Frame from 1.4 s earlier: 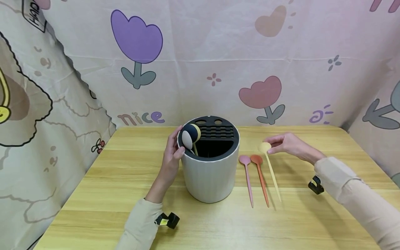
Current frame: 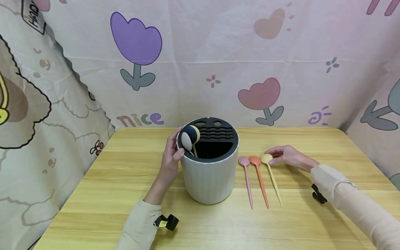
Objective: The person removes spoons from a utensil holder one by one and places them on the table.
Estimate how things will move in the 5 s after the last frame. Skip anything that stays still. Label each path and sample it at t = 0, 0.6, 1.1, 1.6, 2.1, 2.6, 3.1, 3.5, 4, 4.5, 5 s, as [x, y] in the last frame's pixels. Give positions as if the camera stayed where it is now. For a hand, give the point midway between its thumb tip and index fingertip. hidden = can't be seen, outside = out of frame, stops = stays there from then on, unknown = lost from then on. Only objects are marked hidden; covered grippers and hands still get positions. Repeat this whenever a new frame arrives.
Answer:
white plastic spoon: [187, 142] [187, 142] [187, 142] [187, 142] [187, 142] [187, 142] [187, 142] [187, 142] [187, 142] [188, 141] [196, 143]
right hand: [265, 158] [264, 158] [266, 157] [267, 148] [259, 142] [244, 134] [221, 130] [203, 129] [186, 135] [184, 139] [194, 140]

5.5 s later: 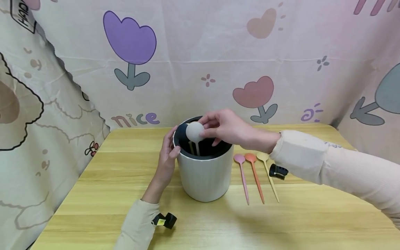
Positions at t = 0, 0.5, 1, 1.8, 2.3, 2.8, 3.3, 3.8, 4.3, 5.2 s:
white plastic spoon: [196, 139] [205, 117] [219, 102] [238, 125] [247, 137] [257, 144] [269, 161] [276, 166] [282, 169] [280, 171]
right hand: [194, 133] [206, 98] [216, 70] [230, 92] [238, 109] [250, 120] [261, 139] [269, 146] [274, 153] [273, 155]

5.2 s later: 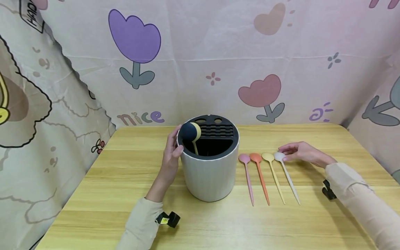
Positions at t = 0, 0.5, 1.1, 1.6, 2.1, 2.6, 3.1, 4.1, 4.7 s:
yellow plastic spoon: [198, 135] [198, 135] [198, 135] [198, 135] [198, 135] [198, 135] [198, 135] [198, 133] [204, 126]
right hand: [279, 155] [280, 154] [278, 142] [255, 128] [232, 125] [204, 122] [189, 125] [196, 131] [202, 111]

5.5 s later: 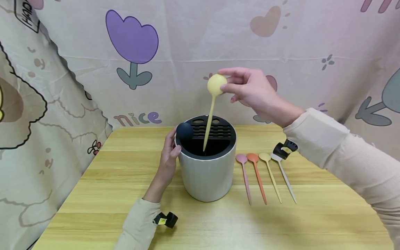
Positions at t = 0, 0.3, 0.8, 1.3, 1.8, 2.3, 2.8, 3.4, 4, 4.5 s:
yellow plastic spoon: [212, 108] [219, 108] [232, 106] [247, 122] [253, 143] [265, 159] [282, 166] [297, 171] stops
right hand: [215, 80] [223, 78] [234, 81] [240, 98] [243, 119] [257, 137] [273, 148] [288, 155] stops

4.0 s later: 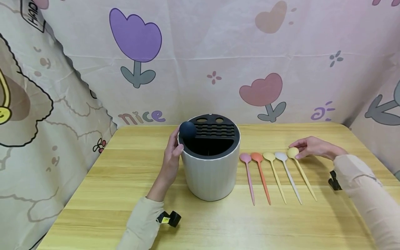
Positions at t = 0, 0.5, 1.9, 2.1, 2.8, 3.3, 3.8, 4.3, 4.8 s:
yellow plastic spoon: [300, 169] [301, 172] [304, 180] stops
dark blue plastic spoon: [188, 131] [188, 131] [188, 131] [188, 131] [188, 131] [188, 131] [187, 132] [191, 132] [199, 122]
right hand: [291, 154] [292, 156] [246, 126] [240, 121] [207, 111] [186, 119] [184, 128] [189, 130] [199, 116]

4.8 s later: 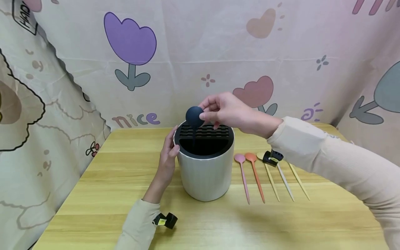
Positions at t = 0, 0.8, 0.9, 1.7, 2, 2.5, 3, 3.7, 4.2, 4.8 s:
dark blue plastic spoon: [194, 124] [202, 119] [204, 117] [230, 100] [241, 110] [248, 125] [252, 143] [263, 155] [289, 161] [304, 168]
right hand: [195, 117] [201, 101] [205, 96] [231, 65] [239, 74] [245, 98] [243, 120] [254, 136] [281, 143] [297, 153]

